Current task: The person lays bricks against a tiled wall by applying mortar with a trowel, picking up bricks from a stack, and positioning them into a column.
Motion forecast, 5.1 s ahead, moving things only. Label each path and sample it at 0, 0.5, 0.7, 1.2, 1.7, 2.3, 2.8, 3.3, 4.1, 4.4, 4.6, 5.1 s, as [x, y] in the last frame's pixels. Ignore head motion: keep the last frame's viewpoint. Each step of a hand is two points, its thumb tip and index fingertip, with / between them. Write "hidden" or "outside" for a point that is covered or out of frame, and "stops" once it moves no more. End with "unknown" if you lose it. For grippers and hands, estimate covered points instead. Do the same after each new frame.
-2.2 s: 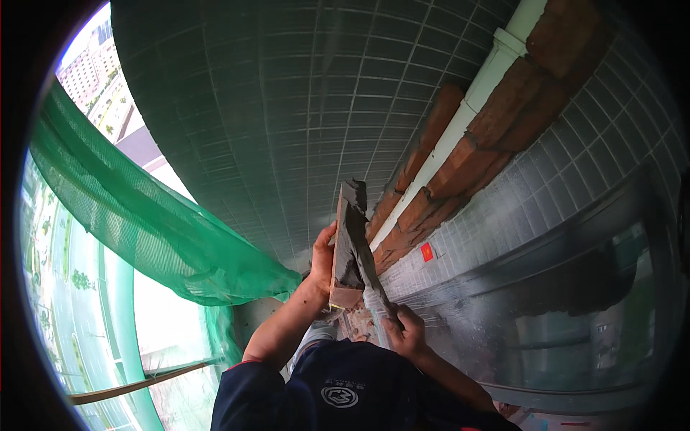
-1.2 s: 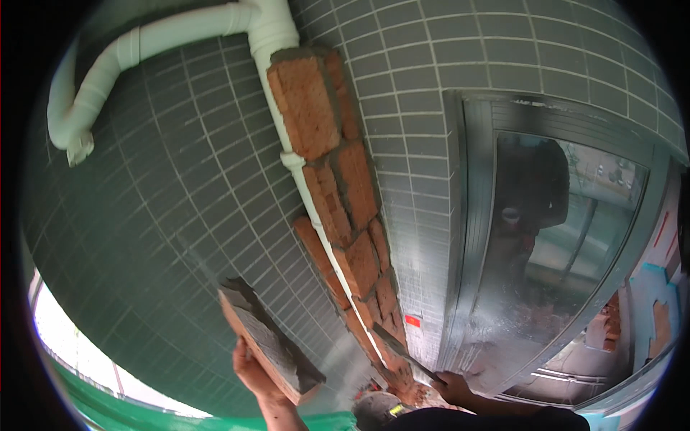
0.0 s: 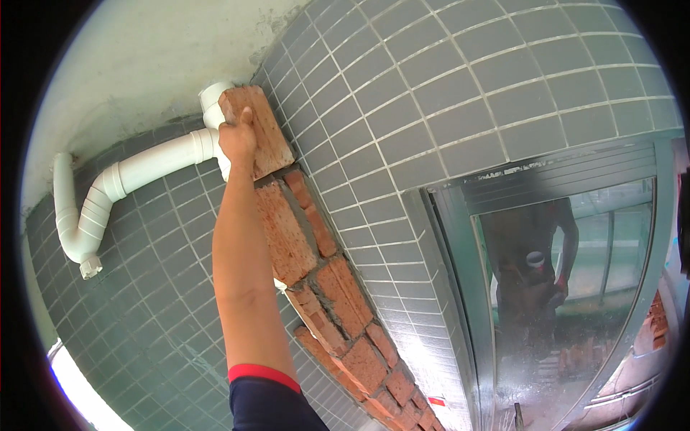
steel bricklaying trowel: [519, 418] [512, 420] [506, 422] [491, 422] [473, 413] [458, 411] [443, 314] [259, 155] [250, 141] [242, 139] [263, 106] [283, 111]
left hand: [249, 110]/[233, 125] [251, 110]/[235, 129] [251, 111]/[235, 129] [249, 112]/[228, 128] [246, 115]/[227, 120] [250, 124]/[229, 122] [253, 139]/[239, 120] [254, 159]/[251, 142] [258, 161]/[256, 148] [258, 159]/[256, 146] [261, 153]/[249, 135] [261, 153]/[242, 129]
right hand: outside outside outside outside outside outside [489, 371]/[483, 349] [348, 188]/[309, 162] [307, 144]/[277, 134] [292, 141]/[273, 133] [309, 124]/[296, 113] [325, 122]/[316, 113]

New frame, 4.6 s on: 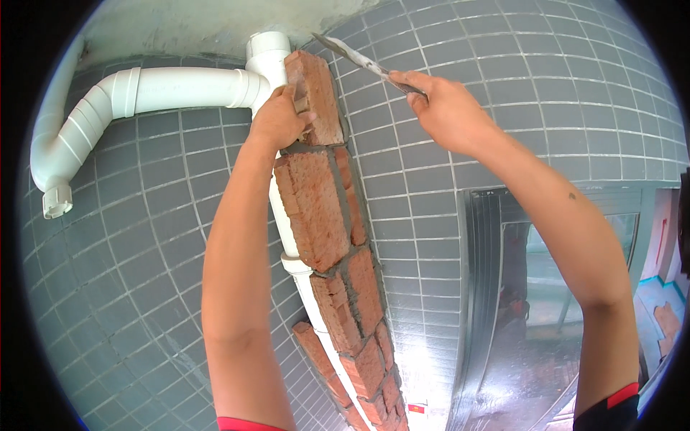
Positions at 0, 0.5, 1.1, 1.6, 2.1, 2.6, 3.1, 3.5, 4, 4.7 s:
steel bricklaying trowel: [364, 62] [362, 78] [375, 126] [393, 174] [445, 350] outside outside outside hidden hidden
left hand: [310, 117]/[296, 94] [306, 116]/[290, 85] [307, 116]/[290, 83] [306, 115]/[290, 81] [267, 141]/[256, 120] outside outside outside unknown
right hand: [413, 98]/[394, 83] [406, 104]/[392, 93] [428, 153]/[410, 138] [446, 209]/[429, 192] [486, 397]/[477, 381] outside outside outside outside outside

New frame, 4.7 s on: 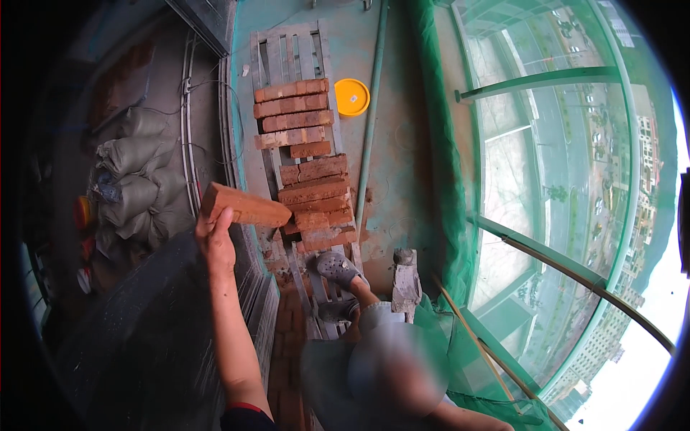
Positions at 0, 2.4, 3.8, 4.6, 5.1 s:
steel bricklaying trowel: [406, 296] outside outside hidden outside
left hand: [226, 215]/[216, 195] outside unknown
right hand: [392, 363]/[390, 363] outside outside outside outside

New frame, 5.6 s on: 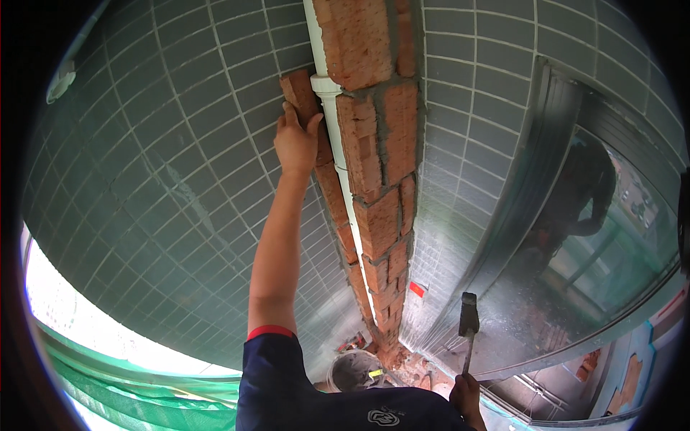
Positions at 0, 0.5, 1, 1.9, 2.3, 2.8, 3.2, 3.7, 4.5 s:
steel bricklaying trowel: [469, 329] [468, 330] [472, 330] [442, 276] [454, 274] [469, 287] [485, 301] [474, 299] [448, 303]
narrow red clay brick: [307, 115] [305, 114] [280, 132] [381, 366] [373, 325] [280, 168] [300, 119] stops
left hand: [321, 115]/[287, 104] [316, 117]/[285, 103] [276, 134]/[270, 126] [376, 338]/[390, 357] [377, 341]/[372, 328] [287, 169]/[275, 163] [307, 115]/[283, 110] [309, 116]/[286, 101] [310, 118]/[287, 98]
right hand: [457, 386]/[459, 385] [459, 378]/[457, 387] [462, 378]/[461, 388] [433, 357]/[441, 346] [418, 347]/[427, 339] [433, 351]/[448, 348] [444, 360]/[457, 356] [435, 357]/[448, 354] [417, 362]/[427, 358]

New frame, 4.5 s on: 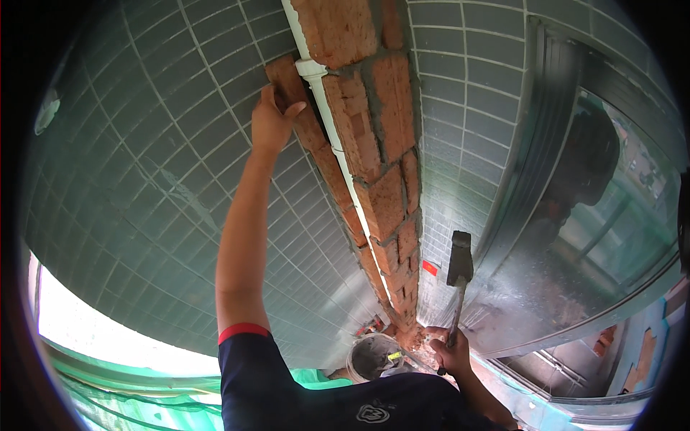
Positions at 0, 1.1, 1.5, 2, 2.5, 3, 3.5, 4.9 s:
steel bricklaying trowel: [460, 280] [456, 285] [453, 287] [440, 288] [447, 286] [461, 287] [457, 290] [456, 304]
narrow red clay brick: [295, 102] [296, 103] [294, 102] [290, 104] [295, 101] [298, 99] [298, 100] [267, 139]
left hand: [300, 103]/[275, 87] [292, 95]/[270, 63] [307, 120]/[296, 128] [307, 120]/[297, 128] [307, 121]/[303, 133] [304, 112]/[291, 121] [287, 85]/[269, 57] [276, 138]/[259, 124]
right hand: [433, 343]/[442, 339] [425, 346]/[433, 338] [422, 348]/[429, 338] [416, 347]/[420, 338] [418, 345]/[422, 338] [427, 348]/[437, 348] [425, 351]/[430, 350] [429, 362]/[429, 358]

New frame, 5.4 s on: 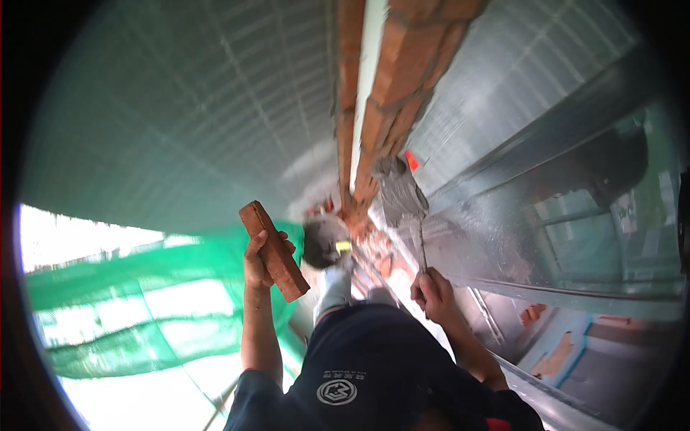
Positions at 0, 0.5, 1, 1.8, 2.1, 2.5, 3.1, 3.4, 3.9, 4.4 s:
steel bricklaying trowel: [411, 219] [345, 243] [403, 271] [429, 273] [472, 287] [510, 295] [421, 269] [446, 240] [434, 275] [446, 253]
narrow red clay brick: [274, 251] [306, 328] [350, 295] [368, 269] [370, 266] [377, 249] [373, 255] [350, 250] [318, 171] outside
left hand: [264, 233]/[275, 229] [301, 324]/[307, 313] [361, 300]/[360, 293] [382, 275]/[379, 273] [381, 274]/[380, 260] [378, 259]/[375, 247] [372, 263]/[370, 256] [353, 260]/[351, 249] [329, 177]/[320, 135] outside
right hand: [423, 276]/[420, 288] [368, 269]/[372, 268] [426, 303]/[423, 309] [441, 310]/[441, 316] [453, 320]/[453, 323] [456, 315]/[453, 319] [425, 301]/[423, 307] [450, 287]/[445, 292] [428, 322]/[427, 328] [437, 299]/[438, 307]

